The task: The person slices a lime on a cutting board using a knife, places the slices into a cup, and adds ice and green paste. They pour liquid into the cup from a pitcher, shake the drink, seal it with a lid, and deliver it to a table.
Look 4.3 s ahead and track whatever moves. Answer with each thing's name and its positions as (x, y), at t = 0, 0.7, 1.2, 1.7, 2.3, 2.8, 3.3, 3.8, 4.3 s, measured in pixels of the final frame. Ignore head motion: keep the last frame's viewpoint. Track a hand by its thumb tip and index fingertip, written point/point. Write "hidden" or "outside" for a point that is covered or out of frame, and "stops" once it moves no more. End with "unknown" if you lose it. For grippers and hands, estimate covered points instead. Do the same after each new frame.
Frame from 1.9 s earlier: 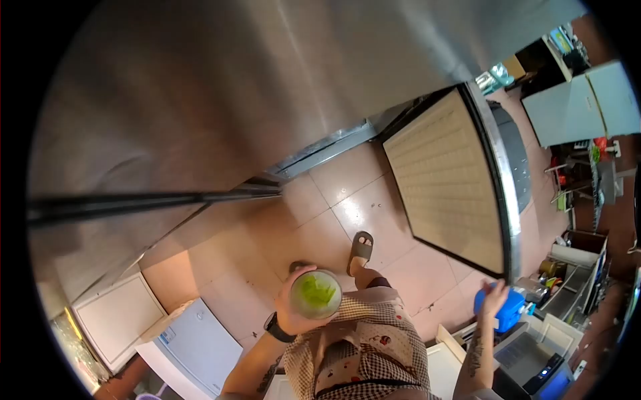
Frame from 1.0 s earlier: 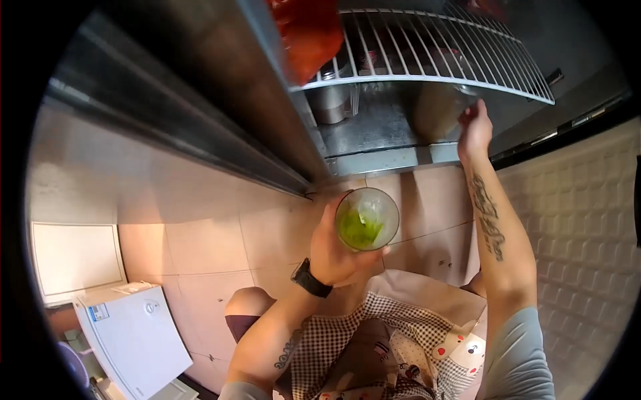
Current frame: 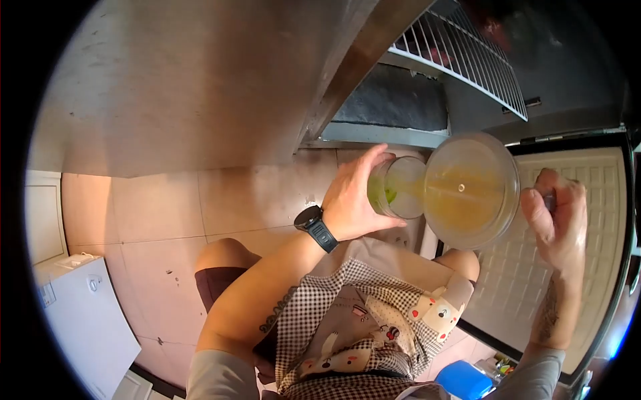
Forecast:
translucent shaker cup: (398, 187) (399, 173) (399, 167) (393, 164) (399, 160) (402, 157) (410, 134) hidden hidden
clear lidded pitcher: (471, 190) (516, 180) (527, 177) (536, 170) (484, 156) (455, 149) (437, 71) hidden hidden
left hand: (398, 221)/(383, 144) (401, 207)/(379, 130) (402, 201)/(379, 126) (394, 194)/(377, 127) (400, 191)/(381, 122) (401, 186)/(383, 116) (417, 172)/(386, 84) unknown
right hand: (520, 191)/(543, 208) (548, 170)/(561, 174) (542, 158)/(557, 166) (537, 156)/(555, 166) (513, 138)/(536, 153) (504, 151)/(498, 162) (469, 73)/(457, 72) unknown

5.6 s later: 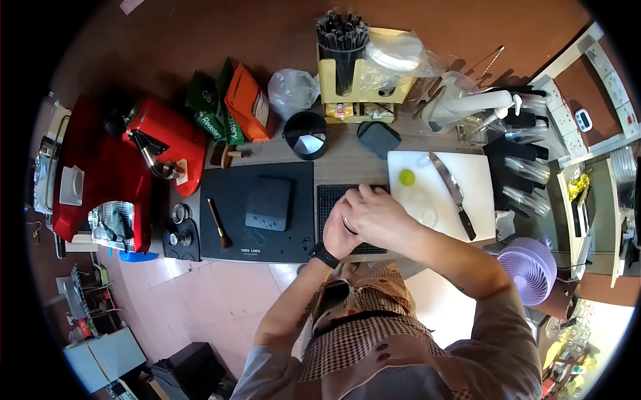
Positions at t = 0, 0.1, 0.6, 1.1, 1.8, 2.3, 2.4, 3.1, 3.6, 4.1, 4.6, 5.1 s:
translucent shaker cup: (349, 223) (347, 225) (363, 213) (359, 218) (142, 193) (137, 357) (136, 332) outside (197, 391) (204, 342) (224, 298) (285, 385)
translucent shaker strainer top: (357, 217) (356, 218) (367, 210) (372, 220) (242, 337) outside outside outside outside (240, 372) (266, 348) (315, 344)
small clear shaker cap: hidden hidden (417, 162) (384, 223) (262, 375) outside outside outside outside (250, 390) (282, 368) (314, 289)
left hand: (373, 236)/(353, 195) (379, 241)/(349, 193) (379, 228)/(354, 193) (348, 217)/(335, 195) (112, 145)/(142, 40) (54, 181)/(139, 27) (99, 277)/(151, 128) unknown
right hand: (359, 231)/(348, 205) (353, 227)/(346, 203) (409, 171)/(411, 151) (379, 220)/(390, 191) outside/(65, 106) outside outside outside (262, 394)/outside (242, 376)/(212, 372) (279, 357)/(267, 363) (284, 390)/(285, 382)

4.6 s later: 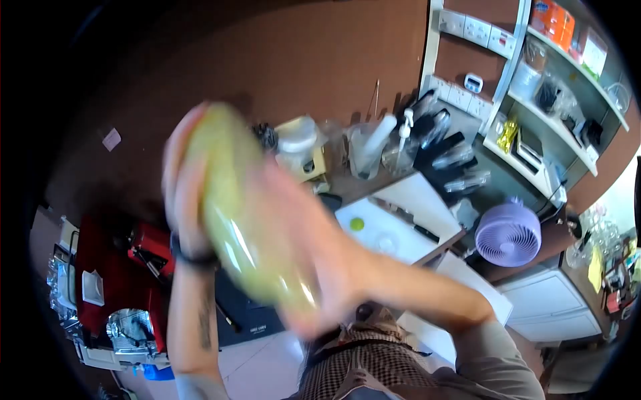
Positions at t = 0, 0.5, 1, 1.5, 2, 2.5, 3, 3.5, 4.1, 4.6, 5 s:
translucent shaker cup: (230, 185) (299, 162) (391, 208) (333, 265) (318, 264) (317, 264) (322, 262) stops
translucent shaker strainer top: (275, 268) (325, 260) (373, 250) (335, 262) (324, 257) (326, 256) (330, 256) (328, 250) (332, 252) (329, 253) (378, 205)
small clear shaker cap: (301, 300) (325, 274) (334, 264) (338, 258) (322, 254) (334, 235) (385, 231) (344, 255) (360, 234) (373, 218) (385, 202)
right hand: (304, 323)/(268, 226) (305, 314)/(277, 182) (369, 358)/(357, 283) (331, 257)/(329, 247) (314, 259)/(316, 237) (327, 246)/(327, 233) (381, 239)/(381, 226) (328, 270)/(322, 234) (336, 265)/(308, 245) (333, 268)/(300, 248) (376, 222)/(365, 188)

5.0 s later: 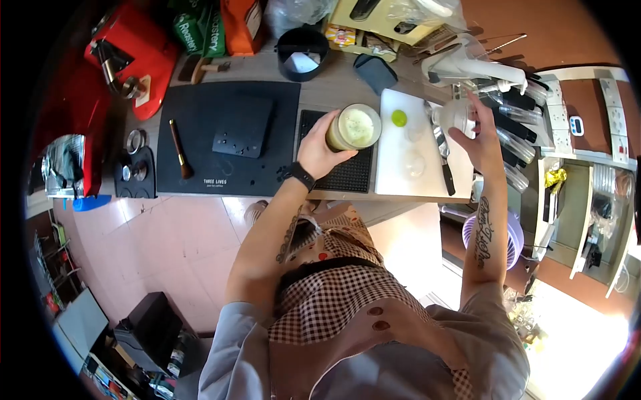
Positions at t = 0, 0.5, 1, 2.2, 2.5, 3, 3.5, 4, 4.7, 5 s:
translucent shaker strainer top: (456, 118) (425, 128) stops
small clear shaker cap: (470, 124) (419, 130) stops
clear plastic serving cup: hidden hidden (537, 92) (320, 162) stops
yellow striped cartoon sticker: hidden hidden hidden hidden hidden (317, 182) (323, 238) (331, 248) (341, 244) (334, 239)
yellow striped cartoon sticker: hidden hidden hidden hidden (343, 38) (374, 73) stops
left hand: (354, 152)/(338, 112) (333, 180)/(305, 131) (294, 251)/(291, 234) (328, 178)/(297, 141) (304, 215)/(261, 155) (303, 168)/(310, 158) (300, 212)/(309, 210) (301, 218)/(309, 216) (314, 214)/(321, 211) (311, 209)/(318, 210)
right hand: (448, 134)/(467, 94) (451, 116)/(470, 98) (546, 88)/(557, 94) (344, 43)/(344, 39) (363, 43)/(362, 35) (339, 216)/(336, 165) (317, 213)/(320, 208) (317, 217)/(320, 215) (327, 212)/(331, 210) (325, 208)/(329, 206)

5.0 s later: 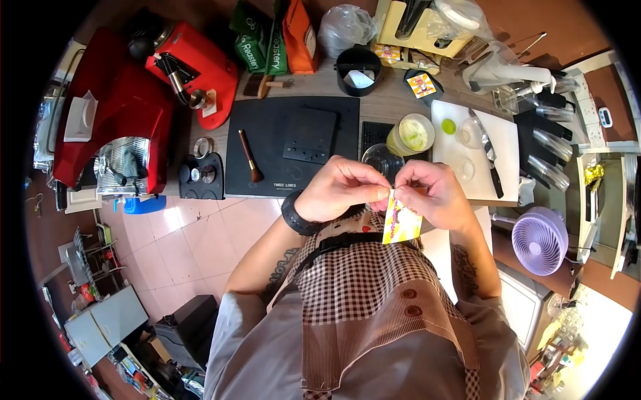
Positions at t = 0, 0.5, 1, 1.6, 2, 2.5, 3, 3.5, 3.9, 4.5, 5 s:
clear plastic serving cup: (382, 162) (382, 162) (382, 162) (382, 162) (382, 162) (382, 162) (382, 162) (382, 162) (408, 201) (375, 167) (383, 171)
yellow striped cartoon sticker: (403, 218) (406, 226) (394, 228) (384, 226) (386, 234) (415, 216) (461, 203) (466, 204) (435, 193) (390, 198) (381, 202)
white sticker backing paper: hidden hidden hidden (382, 228) (384, 236) (387, 198) (357, 67) (358, 79) stops
left hand: (384, 193)/(390, 194) (387, 202)/(390, 200) (388, 195)/(394, 198) (391, 208)/(395, 211) (394, 208)/(397, 211) (372, 179)/(376, 179) (365, 82)/(362, 79) (365, 167)/(363, 122) (399, 209)/(403, 176) (344, 170)/(371, 172) (340, 178)/(375, 177)
right hand: (395, 193)/(398, 191) (394, 201)/(398, 199) (396, 201)/(396, 189) (400, 206)/(405, 199) (401, 208)/(407, 201) (416, 210)/(416, 206) (478, 204)/(483, 202) (479, 205)/(485, 201) (448, 193)/(452, 191) (410, 195)/(417, 192) (407, 188)/(413, 182)

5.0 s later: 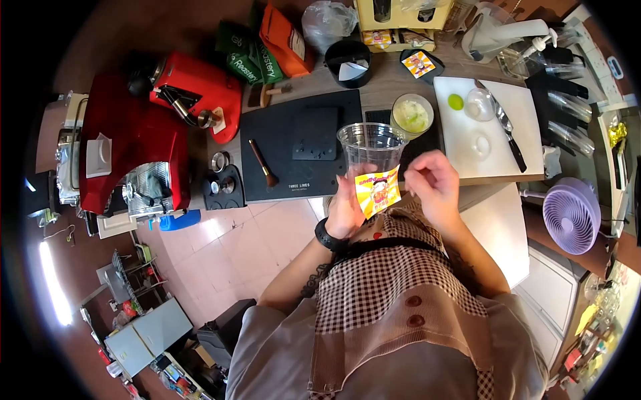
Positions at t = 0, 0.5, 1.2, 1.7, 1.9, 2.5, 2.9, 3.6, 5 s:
translucent shaker cup: (412, 115) (412, 115) (412, 115) (414, 128) (416, 132) (434, 124) (429, 126) (426, 120) (517, 161)
clear plastic serving cup: (372, 160) (378, 146) (350, 160) (378, 138) (391, 135) (400, 131) (395, 134) (385, 131) (385, 131)
yellow striped cartoon sticker: (378, 192) (392, 176) (372, 175) (378, 137) hidden hidden hidden hidden hidden
left hand: (330, 174)/(372, 166) (370, 183)/(359, 140) (365, 197)/(346, 147) (380, 158)/(366, 125) (395, 153)/(384, 119) (410, 147)/(391, 118) (406, 153)/(382, 118) (370, 188)/(343, 149) (437, 146)/(443, 121)
right hand: (404, 173)/(409, 167) (391, 196)/(394, 190) (403, 149)/(431, 106) (426, 148)/(420, 101) (438, 148)/(426, 106) (449, 138)/(435, 100) (444, 141)/(429, 102) (440, 131)/(410, 103) (505, 177)/(528, 153)

